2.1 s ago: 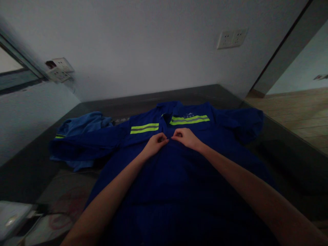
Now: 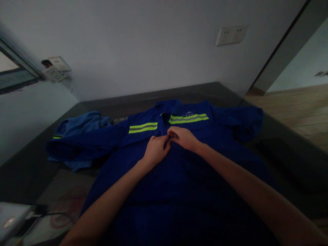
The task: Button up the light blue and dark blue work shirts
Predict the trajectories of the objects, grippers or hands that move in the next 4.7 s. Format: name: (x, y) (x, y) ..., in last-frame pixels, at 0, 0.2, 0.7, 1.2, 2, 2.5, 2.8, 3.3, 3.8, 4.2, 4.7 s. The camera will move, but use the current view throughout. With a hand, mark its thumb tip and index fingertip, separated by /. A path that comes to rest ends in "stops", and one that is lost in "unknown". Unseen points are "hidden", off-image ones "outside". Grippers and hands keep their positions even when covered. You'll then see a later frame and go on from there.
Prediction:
left hand: (169, 142)/(169, 145) (170, 143)/(169, 145) (172, 143)/(167, 148) (175, 153)/(168, 156) (166, 142)/(161, 140) (167, 146)/(163, 151) (170, 151)/(167, 155) (167, 148)/(166, 152) (167, 149)/(169, 152) (168, 150)/(170, 152) (166, 149)/(167, 153)
right hand: (171, 138)/(167, 136) (171, 138)/(165, 137) (175, 133)/(172, 135) (181, 128)/(179, 128) (177, 118)/(173, 115) (171, 139)/(169, 140) (168, 146)/(169, 146) (168, 146)/(169, 147) (168, 147)/(170, 146) (167, 146)/(170, 147) (169, 145)/(172, 148)

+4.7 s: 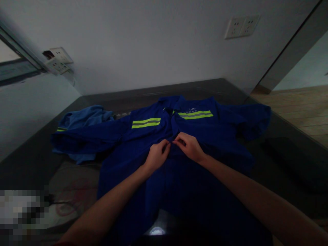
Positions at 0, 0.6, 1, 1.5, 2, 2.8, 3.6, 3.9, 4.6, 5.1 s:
left hand: (170, 145)/(170, 149) (169, 144)/(169, 148) (171, 148)/(170, 152) (171, 147)/(170, 150) (175, 151)/(173, 153) (176, 151)/(170, 154) (174, 163)/(170, 166) (175, 164)/(171, 168) (179, 171)/(169, 178) (171, 180)/(167, 174)
right hand: (173, 141)/(175, 144) (173, 145)/(171, 146) (174, 146)/(174, 149) (174, 146)/(173, 148) (176, 144)/(174, 146) (187, 129)/(187, 129) (183, 147)/(179, 143) (174, 162)/(178, 166) (174, 162)/(183, 168) (174, 159)/(182, 166)

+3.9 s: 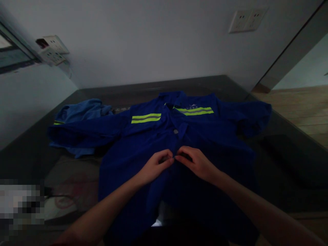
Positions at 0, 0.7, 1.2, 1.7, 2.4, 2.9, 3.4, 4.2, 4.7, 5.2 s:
left hand: (176, 159)/(171, 163) (179, 165)/(169, 172) (171, 174)/(167, 169) (163, 164)/(171, 162) (175, 161)/(166, 168) (175, 161)/(166, 170) (174, 161)/(167, 169) (174, 163)/(168, 170) (171, 158)/(164, 166) (172, 157)/(169, 165)

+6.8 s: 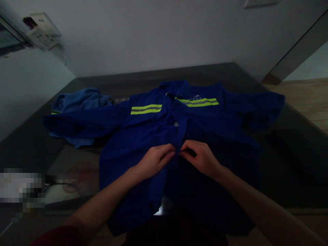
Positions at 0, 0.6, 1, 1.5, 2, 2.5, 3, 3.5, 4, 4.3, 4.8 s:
left hand: (174, 153)/(173, 157) (147, 124)/(146, 133) (178, 179)/(181, 182) (170, 154)/(166, 152) (174, 150)/(170, 156) (175, 150)/(170, 157) (175, 151)/(170, 160) (174, 155)/(172, 161) (176, 158)/(172, 161) (177, 159)/(173, 163) (177, 155)/(173, 160)
right hand: (179, 152)/(182, 155) (197, 131)/(202, 136) (196, 131)/(199, 136) (194, 137)/(198, 141) (201, 134)/(197, 125) (176, 153)/(180, 154) (175, 155)/(178, 153) (175, 157)/(178, 158) (177, 154)/(179, 155) (177, 155)/(180, 157) (178, 152)/(181, 155)

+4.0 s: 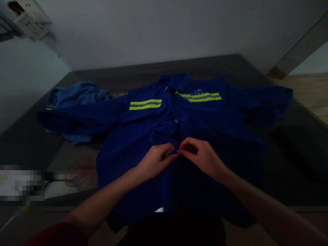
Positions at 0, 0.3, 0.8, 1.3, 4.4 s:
dark blue work shirt with reflective stripes: (176, 135) (176, 135) (177, 136) (177, 136) (183, 142)
left hand: (177, 156)/(172, 159) (177, 157)/(173, 160) (177, 153)/(173, 157) (173, 147)/(173, 153) (122, 127)/(130, 123)
right hand: (178, 151)/(179, 152) (177, 153)/(180, 155) (179, 150)/(181, 153) (178, 152)/(179, 153) (252, 106)/(245, 105)

